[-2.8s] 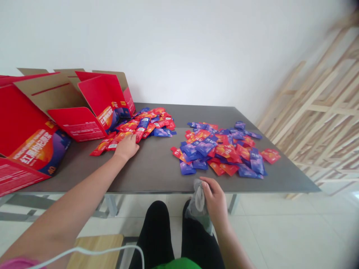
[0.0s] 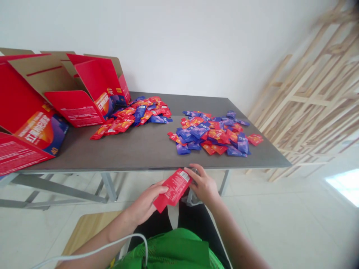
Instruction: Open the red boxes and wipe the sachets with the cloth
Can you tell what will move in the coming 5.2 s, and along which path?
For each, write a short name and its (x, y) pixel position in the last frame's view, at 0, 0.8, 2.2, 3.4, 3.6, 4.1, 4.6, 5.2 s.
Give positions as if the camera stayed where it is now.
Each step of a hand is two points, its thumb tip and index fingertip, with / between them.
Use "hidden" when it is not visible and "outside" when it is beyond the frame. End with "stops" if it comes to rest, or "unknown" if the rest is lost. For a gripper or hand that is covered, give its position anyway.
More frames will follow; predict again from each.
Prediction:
grey cloth: (194, 194) (183, 188) (198, 180) (176, 188) (185, 178) (180, 202) (185, 205) (188, 177)
red sachet: (173, 189) (185, 166) (209, 127) stops
red sachet: (101, 132) (101, 132) (101, 132) (170, 186) (171, 179) (179, 165) (174, 182) (176, 195)
left hand: (170, 189)/(177, 184) (182, 184)/(183, 189) (125, 128)/(114, 118) (171, 188)/(178, 180) (168, 185)/(174, 175) (170, 187)/(179, 169) (168, 193)/(171, 190) (172, 198)/(174, 199)
right hand: (190, 179)/(185, 169) (186, 181)/(182, 175) (206, 161)/(200, 163) (173, 168)/(172, 161) (181, 167)/(180, 159) (180, 170)/(178, 167) (189, 167)/(182, 171) (186, 167)/(185, 165)

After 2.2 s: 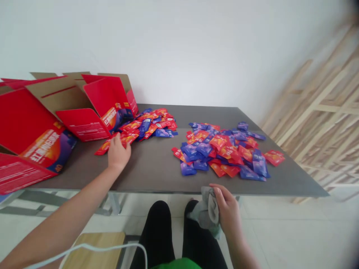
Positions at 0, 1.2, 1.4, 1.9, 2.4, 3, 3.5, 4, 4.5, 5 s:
grey cloth: (206, 211) (178, 222) (189, 213) (183, 243) (188, 250) (194, 205) (195, 212) (209, 210) (200, 197) (200, 195)
red sachet: (105, 147) (169, 227) (171, 218) (180, 199) (174, 222) (175, 242) (181, 224) (167, 162) (170, 167) (170, 167)
red sachet: hidden hidden hidden hidden hidden hidden (129, 140) (129, 140) (128, 138) (141, 158)
left hand: (129, 143)/(119, 133) (173, 224)/(181, 211) (168, 220)/(177, 203) (171, 221)/(182, 198) (168, 233)/(173, 224) (172, 239)/(175, 239) (181, 227)/(187, 218) (168, 167)/(165, 169) (141, 145)/(131, 135) (139, 158)/(146, 154)
right hand: (215, 187)/(209, 187) (176, 196)/(175, 186) (185, 198)/(184, 185) (184, 200)/(182, 193) (194, 198)/(187, 200) (191, 193)/(190, 189) (193, 200)/(192, 192) (215, 192)/(211, 187) (203, 176)/(201, 172) (206, 174)/(204, 169)

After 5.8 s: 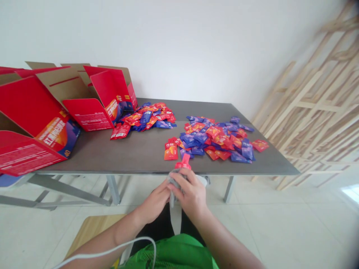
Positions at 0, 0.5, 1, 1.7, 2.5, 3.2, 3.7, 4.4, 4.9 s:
grey cloth: (175, 185) (185, 215) (195, 198) (183, 192) (200, 185) (194, 182) (197, 184) (187, 209) (203, 189)
red sachet: (183, 165) (184, 176) (173, 190) (178, 201) (174, 149) stops
red sachet: (123, 131) (123, 131) (123, 131) (123, 131) (123, 131) (141, 148) (182, 187) (189, 173) (180, 183)
left hand: (177, 186)/(182, 176) (180, 199)/(185, 176) (169, 202)/(175, 207) (179, 201)/(188, 200) (156, 145)/(152, 141) (133, 151)/(138, 149) (171, 193)/(176, 184) (183, 204)/(191, 182) (174, 193)/(179, 192)
right hand: (173, 182)/(170, 174) (187, 175)/(182, 177) (207, 174)/(202, 169) (182, 183)/(179, 179) (204, 165)/(200, 166) (201, 163)/(198, 162) (197, 161)/(195, 158) (191, 175)/(185, 175) (212, 178)/(205, 168)

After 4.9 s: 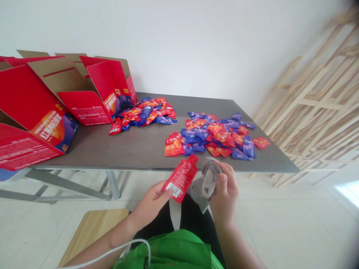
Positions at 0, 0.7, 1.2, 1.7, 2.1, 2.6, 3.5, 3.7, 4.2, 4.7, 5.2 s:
grey cloth: (205, 185) (198, 183) (199, 178) (196, 179) (168, 172) (180, 187) (193, 199) (177, 196) (200, 186) (203, 172) (197, 168)
red sachet: (181, 179) (175, 138) (178, 140) (178, 140) (178, 140) (178, 140) (178, 140) (178, 140) hidden hidden hidden
red sachet: (116, 128) (116, 128) (116, 125) (124, 139) (179, 160) (185, 164) (179, 182) (188, 168) (170, 150) (191, 136) (193, 131)
left hand: (174, 189)/(179, 188) (175, 151)/(176, 152) (135, 127)/(127, 122) (116, 142)/(122, 140) (169, 180)/(174, 172) (173, 187)/(178, 173) (171, 192)/(166, 208) (174, 192)/(173, 202) (165, 165)/(169, 168) (188, 144)/(189, 138) (169, 124)/(170, 117)
right hand: (214, 174)/(207, 165) (205, 161)/(199, 165) (204, 159)/(199, 161) (201, 160)/(197, 161) (168, 169)/(166, 164) (183, 175)/(181, 167) (210, 170)/(201, 166) (186, 193)/(181, 180) (208, 164)/(203, 164) (206, 148)/(203, 148) (192, 143)/(192, 144)

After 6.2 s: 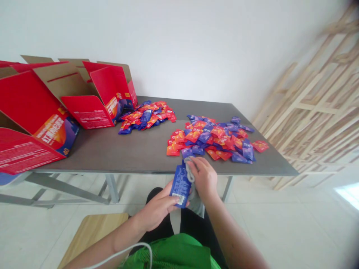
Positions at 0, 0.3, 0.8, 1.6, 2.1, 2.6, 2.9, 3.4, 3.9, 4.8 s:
grey cloth: (192, 187) (179, 185) (192, 216) (185, 189) (194, 176) (207, 173) (205, 170) (205, 171) (207, 174) (198, 191)
purple sachet: (181, 185) (185, 169) (190, 179) (184, 199) (190, 184) (199, 132) stops
red sachet: hidden hidden hidden hidden (152, 120) (152, 120) (152, 120) (153, 121) (152, 134) (179, 190)
left hand: (180, 199)/(184, 180) (181, 199)/(186, 182) (183, 201)/(187, 175) (181, 201)/(190, 193) (187, 184)/(193, 178) (195, 134)/(192, 138) (171, 127)/(171, 124) (152, 127)/(154, 123) (147, 127)/(150, 132) (177, 177)/(178, 183)
right hand: (191, 163)/(189, 159) (184, 177)/(180, 172) (193, 177)/(188, 179) (183, 183)/(181, 177) (194, 174)/(192, 168) (211, 155)/(208, 155) (210, 157)/(208, 156) (209, 156)/(208, 156) (213, 156)/(211, 153) (196, 182)/(190, 178)

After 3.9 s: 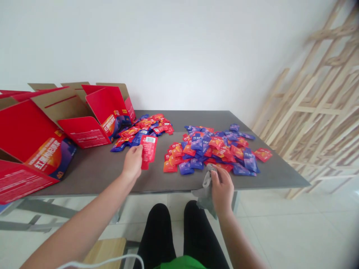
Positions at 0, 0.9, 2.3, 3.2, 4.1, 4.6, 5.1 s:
grey cloth: (206, 193) (197, 216) (208, 195) (214, 197) (201, 188) (203, 212) (195, 248)
red sachet: (148, 150) (176, 215) (196, 220) (205, 142) stops
purple sachet: hidden (140, 138) (140, 138) (140, 138) (163, 168) (184, 207) (194, 211)
left hand: (142, 144)/(146, 149) (172, 201)/(173, 208) (185, 222)/(193, 221) (169, 148)/(168, 144) (160, 170)/(162, 163) (177, 214)/(183, 197) (184, 230)/(188, 207)
right hand: (212, 172)/(210, 168) (194, 205)/(188, 199) (208, 187)/(205, 186) (221, 176)/(216, 176) (205, 175)/(203, 170) (209, 178)/(205, 177) (196, 195)/(192, 191)

